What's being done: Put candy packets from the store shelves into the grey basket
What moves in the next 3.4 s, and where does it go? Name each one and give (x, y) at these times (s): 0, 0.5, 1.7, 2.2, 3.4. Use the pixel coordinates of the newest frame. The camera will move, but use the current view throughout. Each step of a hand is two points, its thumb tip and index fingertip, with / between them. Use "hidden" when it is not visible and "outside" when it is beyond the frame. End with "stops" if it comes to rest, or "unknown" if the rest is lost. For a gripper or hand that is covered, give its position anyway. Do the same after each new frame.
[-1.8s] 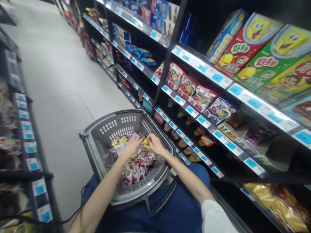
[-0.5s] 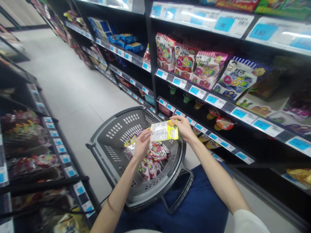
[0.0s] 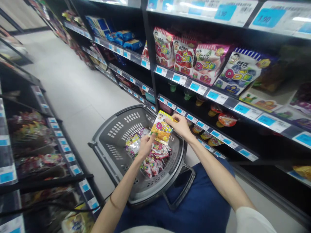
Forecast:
yellow QQ candy packet: (163, 127) (168, 128) (163, 127) (166, 129) (165, 141)
left hand: (155, 133)/(157, 141) (162, 139)/(164, 148) (159, 138)/(158, 138) (160, 142)/(164, 141) (164, 148)/(164, 146)
right hand: (165, 119)/(171, 123) (170, 115)/(178, 120) (165, 117)/(169, 117) (169, 116)/(162, 117) (171, 143)/(166, 137)

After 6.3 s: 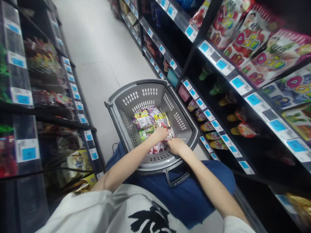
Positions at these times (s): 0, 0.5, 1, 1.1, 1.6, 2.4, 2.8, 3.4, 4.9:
pink peach QQ candy packet: hidden hidden (166, 131) (167, 131) (165, 133) (167, 119) (174, 117) (178, 109) (148, 119)
right hand: (169, 149)/(169, 147) (165, 154)/(164, 149) (165, 154)/(162, 150) (165, 155)/(162, 149) (164, 150)/(163, 147) (178, 117)/(178, 112) (186, 112)/(182, 115) (191, 113)/(189, 114) (164, 133)/(156, 131)

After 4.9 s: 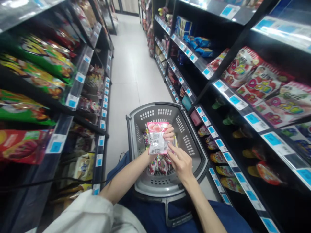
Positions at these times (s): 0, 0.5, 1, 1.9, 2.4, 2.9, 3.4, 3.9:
pink peach QQ candy packet: (158, 137) (157, 139) (168, 138) (184, 142) (193, 150) outside outside outside
right hand: (171, 155)/(164, 151) (170, 157)/(162, 154) (180, 144)/(177, 137) (176, 147)/(194, 138) (187, 155)/(202, 140) outside outside outside

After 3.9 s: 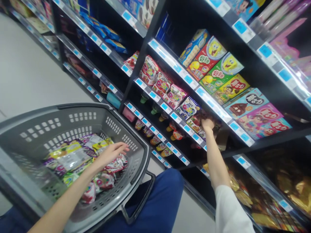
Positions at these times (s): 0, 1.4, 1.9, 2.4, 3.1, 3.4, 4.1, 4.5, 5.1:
pink peach QQ candy packet: hidden hidden (112, 159) (115, 160) (111, 143) (110, 143) (110, 140) (114, 137) (116, 132)
left hand: (129, 146)/(128, 148) (123, 165)/(127, 163) (111, 171)/(112, 169) unknown
right hand: (202, 117)/(206, 117) (134, 145)/(133, 140) (115, 171)/(116, 164) (121, 164)/(122, 158) (123, 144)/(123, 140) (121, 145)/(122, 141) (115, 152)/(117, 147) (118, 147)/(121, 143) (114, 148)/(117, 143)

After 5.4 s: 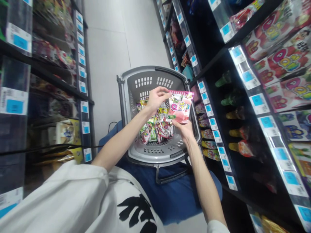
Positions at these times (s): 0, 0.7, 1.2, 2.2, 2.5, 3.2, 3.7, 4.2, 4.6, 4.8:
pink peach QQ candy packet: (180, 107) (179, 106) (179, 106) (175, 105) (176, 104) (176, 104) (176, 104) (176, 104) (180, 104) (185, 103)
left hand: (172, 94)/(168, 92) (172, 94)/(166, 92) (171, 93)/(163, 91) (172, 91)/(181, 98) (168, 92)/(179, 99) (168, 92)/(180, 98) (167, 91)/(178, 97) (169, 91)/(181, 98) (176, 97)/(186, 97) (182, 111)/(185, 95)
right hand: (172, 121)/(175, 117) (171, 121)/(175, 119) (172, 121)/(175, 117) (174, 123)/(172, 121) (174, 124)/(171, 122) (174, 124)/(170, 122) (174, 123)/(171, 121) (173, 123)/(172, 120) (180, 120)/(178, 117) (184, 117)/(182, 117)

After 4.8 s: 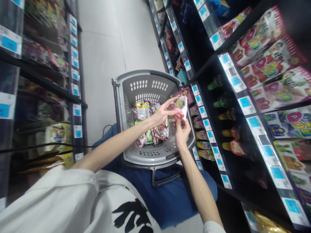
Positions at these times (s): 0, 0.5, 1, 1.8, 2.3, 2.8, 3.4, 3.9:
pink peach QQ candy packet: (179, 106) (182, 108) (182, 112) (269, 138) outside outside (303, 149) hidden
left hand: (177, 113)/(179, 97) (178, 123)/(180, 99) (178, 128)/(182, 109) (183, 119)/(182, 116) (185, 125)/(183, 125) (186, 125)/(183, 124) (186, 127)/(183, 124) (182, 126)/(182, 125)
right hand: (178, 118)/(177, 119) (182, 119)/(183, 122) (177, 119)/(195, 111) (257, 133)/(297, 142) outside outside (291, 151)/(293, 144) (300, 152)/(300, 146)

